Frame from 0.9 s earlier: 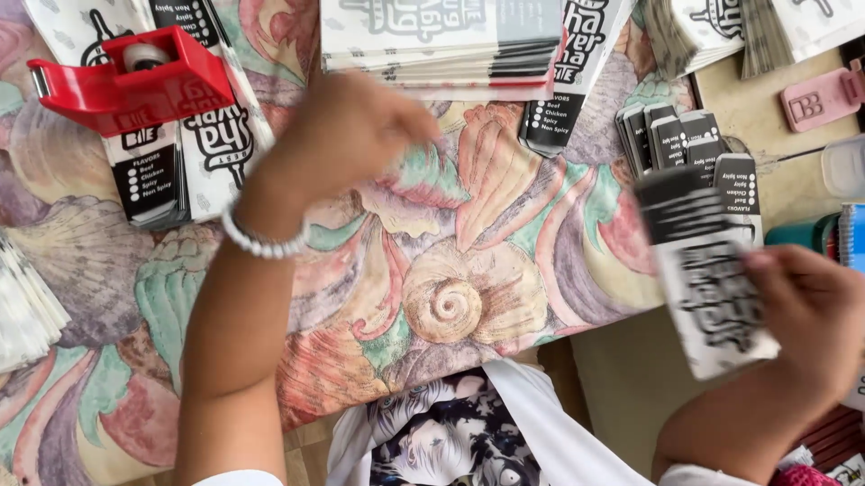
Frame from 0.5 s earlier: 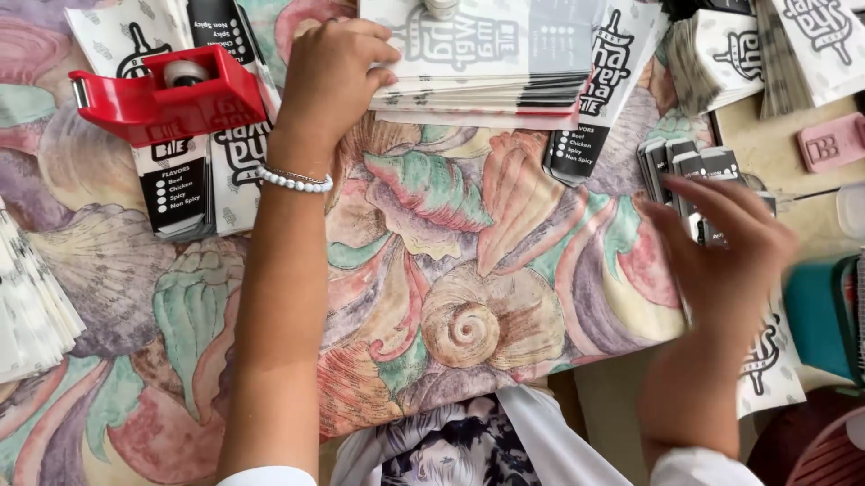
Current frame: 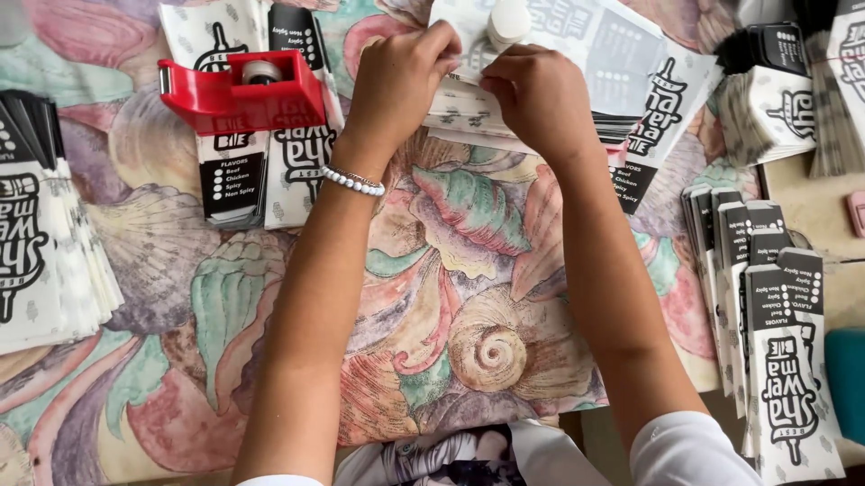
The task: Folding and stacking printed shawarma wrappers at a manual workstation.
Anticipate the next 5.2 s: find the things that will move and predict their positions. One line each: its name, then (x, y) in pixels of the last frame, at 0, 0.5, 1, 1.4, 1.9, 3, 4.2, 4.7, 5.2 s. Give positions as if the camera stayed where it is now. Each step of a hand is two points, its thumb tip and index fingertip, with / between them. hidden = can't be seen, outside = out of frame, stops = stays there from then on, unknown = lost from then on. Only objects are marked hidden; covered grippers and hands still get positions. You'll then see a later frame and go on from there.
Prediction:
unfolded white printed wrapper sheets: (551, 47) (555, 43) (555, 46) (557, 37) (564, 47) (567, 47) outside (489, 206) (518, 235)
left hand: (457, 64)/(448, 58) (445, 48)/(437, 42) (459, 57)/(420, 28) (457, 47)/(444, 49) (446, 84)/(450, 75) (464, 47)/(455, 12) unknown
right hand: (491, 77)/(486, 84) (491, 58)/(498, 57) (491, 51)/(494, 46) (454, 93)/(479, 24) (502, 41)/(512, 11) (480, 69)/(501, 20) (522, 43)/(549, 26) (581, 161)/(563, 131) (597, 190)/(612, 165)

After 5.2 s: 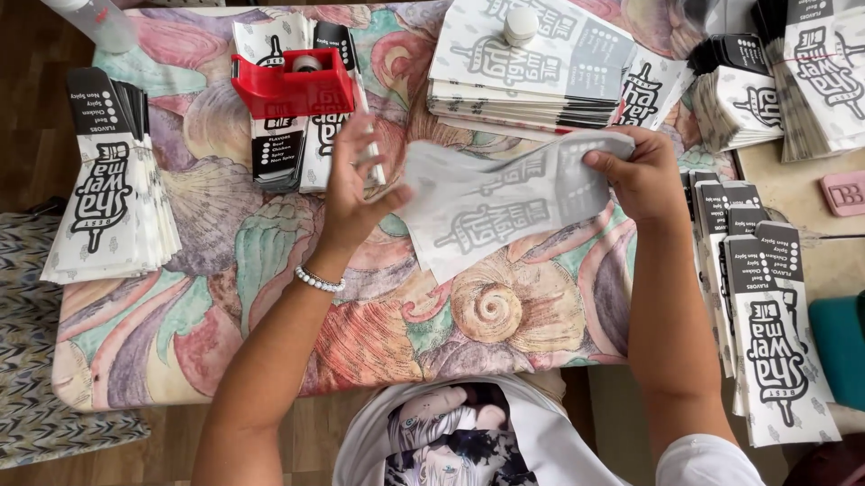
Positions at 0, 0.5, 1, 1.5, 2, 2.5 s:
unfolded white printed wrapper sheets: (511, 200) (491, 184) (483, 175) (478, 162) stops
left hand: (406, 193)/(371, 121) (412, 179)/(415, 174) (405, 169)/(409, 176) (399, 174)/(404, 175) (412, 181)/(411, 177) (406, 177)/(402, 160)
right hand: (577, 158)/(589, 137) (570, 162)/(587, 120) (549, 159)/(564, 130) (540, 162)/(553, 142) (530, 167)/(541, 141) (531, 171)/(540, 148)

